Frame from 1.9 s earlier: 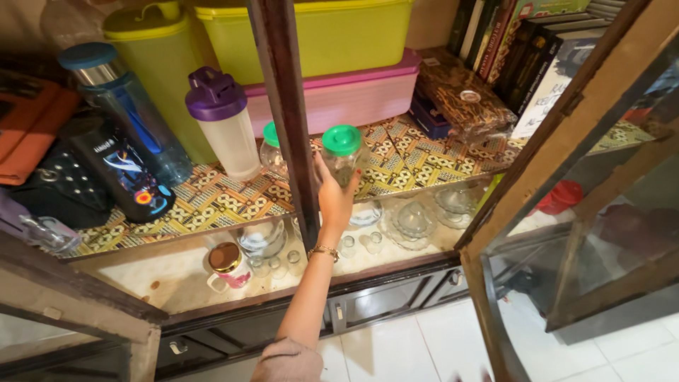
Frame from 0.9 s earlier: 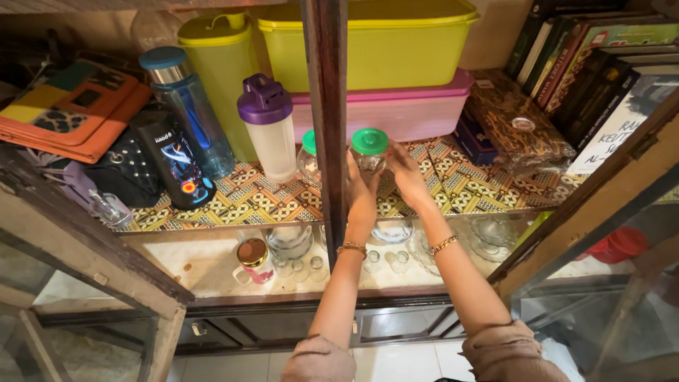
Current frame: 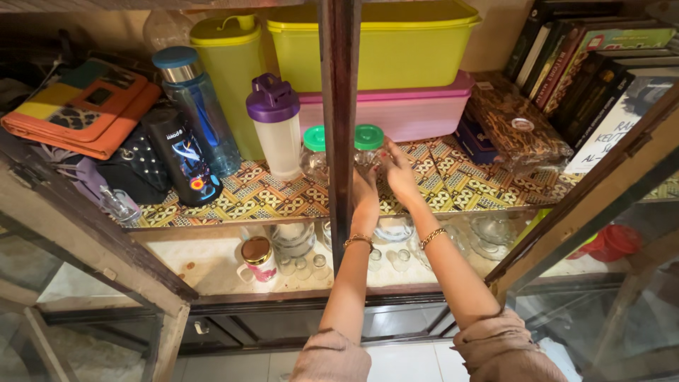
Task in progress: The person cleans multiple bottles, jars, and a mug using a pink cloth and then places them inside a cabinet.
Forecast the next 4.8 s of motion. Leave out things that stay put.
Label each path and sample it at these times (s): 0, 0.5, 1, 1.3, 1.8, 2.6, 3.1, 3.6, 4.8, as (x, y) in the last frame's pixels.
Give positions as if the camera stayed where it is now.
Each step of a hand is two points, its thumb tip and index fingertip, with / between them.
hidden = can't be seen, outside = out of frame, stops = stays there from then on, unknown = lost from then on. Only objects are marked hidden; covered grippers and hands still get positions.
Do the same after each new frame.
wood-framed glass cabinet door: (607, 265) (607, 265) (607, 265) (597, 276) (517, 172) (410, 197) hidden hidden hidden
left hand: (372, 166)/(350, 157) (410, 243)/(405, 224) (446, 316)/(438, 286) outside/(527, 356) (410, 262)/(403, 246) (300, 307)/(287, 291) outside outside unknown
right hand: (382, 155)/(383, 136) (433, 233)/(435, 223) (396, 360)/(400, 351) (407, 345)/(419, 334) (387, 305)/(413, 300) (362, 279)/(382, 257) (245, 369)/(251, 333) outside outside

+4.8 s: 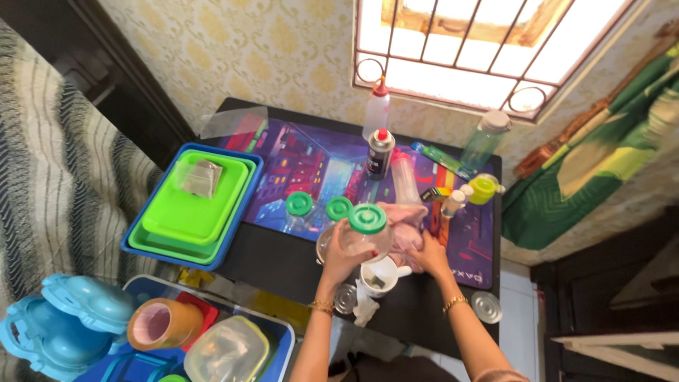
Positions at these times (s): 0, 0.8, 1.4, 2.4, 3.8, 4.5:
glass jar with green lid: (366, 232) (367, 226) (369, 234) (372, 228) (396, 225) (385, 202)
pink cloth: (404, 228) (381, 209) (389, 213) (404, 246) (428, 250) (396, 246)
left hand: (377, 253)/(352, 217) (382, 246)/(357, 206) (385, 251)/(362, 215) (382, 251)/(358, 210) (397, 249)/(394, 216) (391, 223)/(405, 220)
right hand: (409, 242)/(424, 228) (361, 217)/(363, 204) (379, 233)/(380, 220) (392, 234)/(390, 228) (425, 192)/(412, 187) (403, 198)/(406, 184)

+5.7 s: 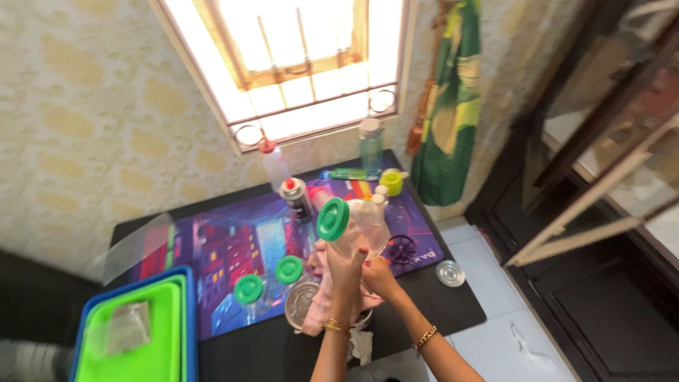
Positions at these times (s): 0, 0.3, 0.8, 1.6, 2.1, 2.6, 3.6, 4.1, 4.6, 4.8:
glass jar with green lid: (351, 227) (406, 234) (624, 294) outside outside outside outside hidden outside outside
left hand: (365, 249)/(345, 224) (415, 260)/(391, 220) (614, 328)/(608, 257) outside outside outside unknown
right hand: (354, 259)/(354, 259) (421, 274)/(440, 228) (617, 336)/(662, 291) outside outside outside unknown

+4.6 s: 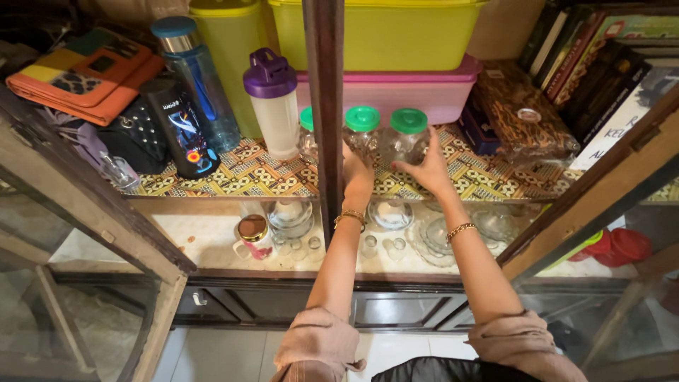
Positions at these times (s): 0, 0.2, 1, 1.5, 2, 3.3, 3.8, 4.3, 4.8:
glass jar with green lid: (406, 138) (408, 133) (408, 126) (411, 125) (417, 129) hidden hidden hidden hidden
left hand: (369, 159)/(338, 135) (369, 157)/(339, 136) (365, 156)/(337, 130) (366, 155)/(337, 129) (387, 180)/(365, 149) outside outside outside outside
right hand: (391, 166)/(427, 123) (391, 162)/(427, 119) (396, 155)/(431, 117) (400, 154)/(435, 114) (413, 164)/(445, 131) unknown

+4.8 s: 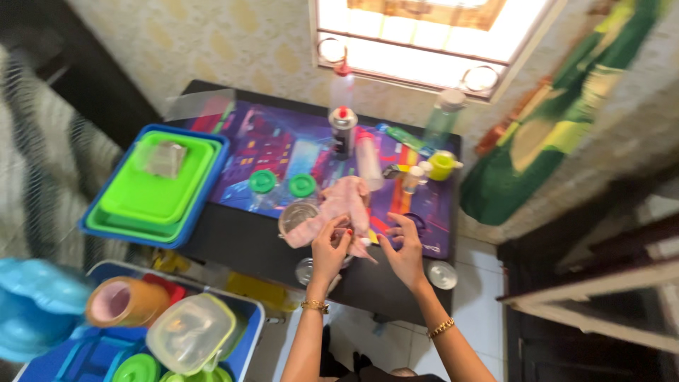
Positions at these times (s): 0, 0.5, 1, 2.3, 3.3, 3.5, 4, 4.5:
glass jar with green lid: (301, 192) (301, 192) (317, 189) (288, 166) (279, 175) (279, 179) (279, 179) (284, 176)
pink cloth: (339, 210) (340, 214) (372, 214) (325, 208) (334, 196) (328, 221) (336, 219) (330, 222)
left hand: (349, 233)/(345, 217) (318, 202)/(295, 180) (334, 208)/(308, 177) (317, 181)/(311, 159) (326, 203)/(303, 168) (318, 200)/(298, 170) (321, 199)/(300, 168) (325, 203)/(304, 167)
right hand: (379, 237)/(390, 215) (342, 214)/(368, 185) (403, 210)/(398, 201) (327, 172)/(334, 159) (335, 200)/(326, 182) (330, 213)/(323, 197) (331, 208)/(326, 198) (329, 201)/(321, 194)

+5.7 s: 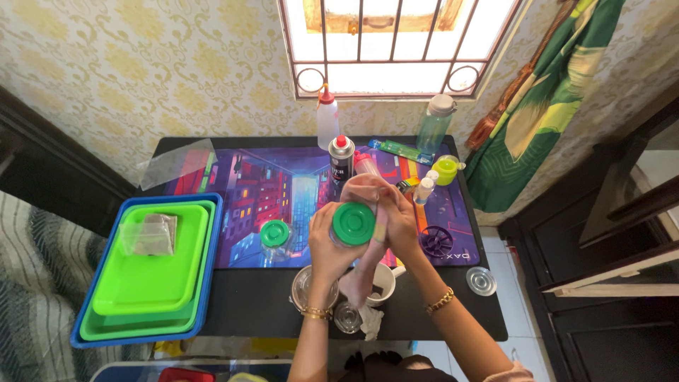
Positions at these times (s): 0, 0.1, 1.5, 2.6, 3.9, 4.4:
glass jar with green lid: (353, 227) (348, 232) (402, 224) outside outside outside
pink cloth: (371, 228) (358, 214) (346, 245) (346, 245) hidden hidden
left hand: (367, 239)/(341, 204) (367, 239)/(344, 206) (410, 256)/(381, 195) outside outside outside
right hand: (371, 202)/(362, 189) (350, 224)/(344, 210) (425, 255)/(434, 202) outside outside outside

